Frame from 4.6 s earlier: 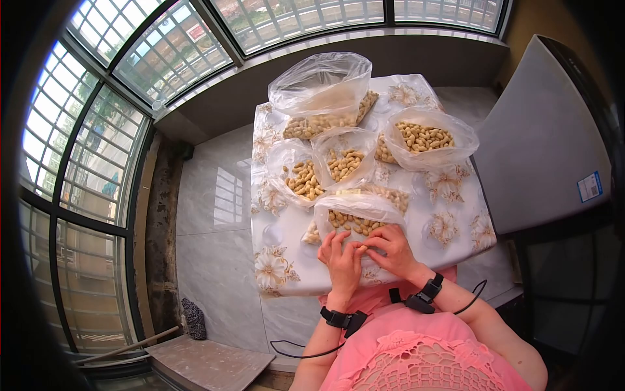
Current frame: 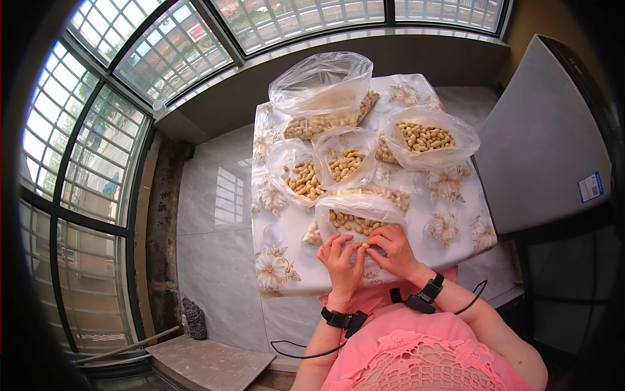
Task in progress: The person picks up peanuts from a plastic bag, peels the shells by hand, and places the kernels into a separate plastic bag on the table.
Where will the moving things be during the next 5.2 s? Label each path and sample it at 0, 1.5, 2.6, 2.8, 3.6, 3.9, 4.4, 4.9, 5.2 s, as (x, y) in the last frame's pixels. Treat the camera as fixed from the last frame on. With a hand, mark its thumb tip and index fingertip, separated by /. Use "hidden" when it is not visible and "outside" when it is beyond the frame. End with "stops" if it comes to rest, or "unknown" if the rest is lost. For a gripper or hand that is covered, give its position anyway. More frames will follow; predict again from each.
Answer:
peanut in shell: (364, 246) (365, 247) (343, 225) (334, 178) hidden hidden hidden hidden hidden
left hand: (363, 249)/(360, 245) (362, 250)/(361, 245) (343, 229)/(340, 227) (335, 184)/(329, 180) (317, 189)/(312, 176) (320, 190)/(324, 178) (347, 237)/(353, 229) (357, 237)/(358, 233) (362, 240)/(361, 234)

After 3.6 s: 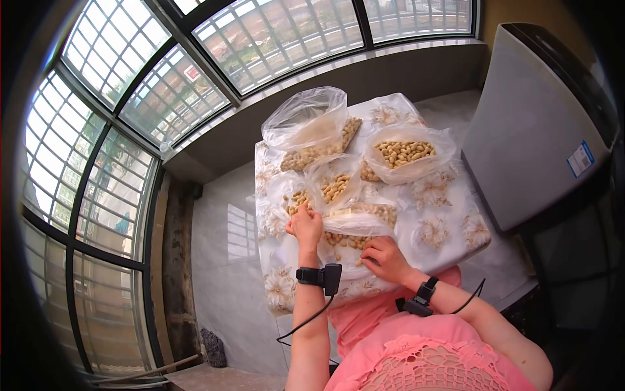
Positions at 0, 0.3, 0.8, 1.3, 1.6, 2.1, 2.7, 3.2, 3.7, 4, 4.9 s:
left hand: (313, 213)/(308, 202) (315, 213)/(318, 203) (341, 251)/(345, 244) (352, 251)/(352, 248) (356, 253)/(355, 248) (355, 258)/(354, 253) stops

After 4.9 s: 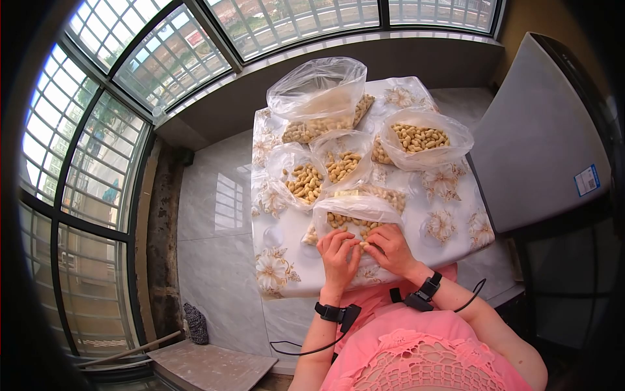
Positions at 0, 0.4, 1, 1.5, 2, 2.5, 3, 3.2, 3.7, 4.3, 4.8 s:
left hand: (358, 246)/(358, 242) (360, 246)/(357, 243) (355, 246)/(352, 243) (357, 246)/(353, 242) (307, 203)/(305, 196) (340, 233)/(338, 227) (353, 237)/(348, 233) (359, 243)/(356, 240) (362, 246)/(360, 242) stops

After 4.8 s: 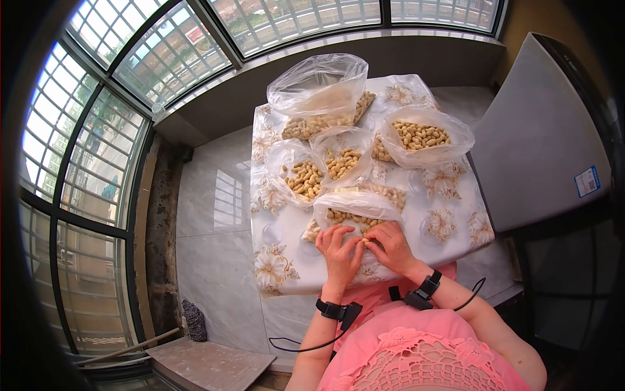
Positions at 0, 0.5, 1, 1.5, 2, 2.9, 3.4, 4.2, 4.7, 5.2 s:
left hand: (360, 243)/(360, 240) (360, 243)/(360, 240) (360, 243)/(361, 239) (357, 243)/(356, 241) (361, 244)/(358, 240) (360, 242)/(357, 242) (363, 242)/(357, 240) (314, 193)/(306, 190) (343, 241)/(339, 235) (347, 239)/(344, 235)

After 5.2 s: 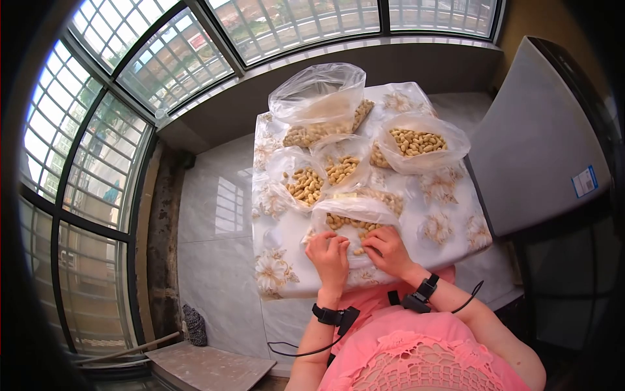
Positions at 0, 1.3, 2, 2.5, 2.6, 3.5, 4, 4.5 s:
left hand: (345, 243)/(342, 240) (362, 245)/(361, 243) stops

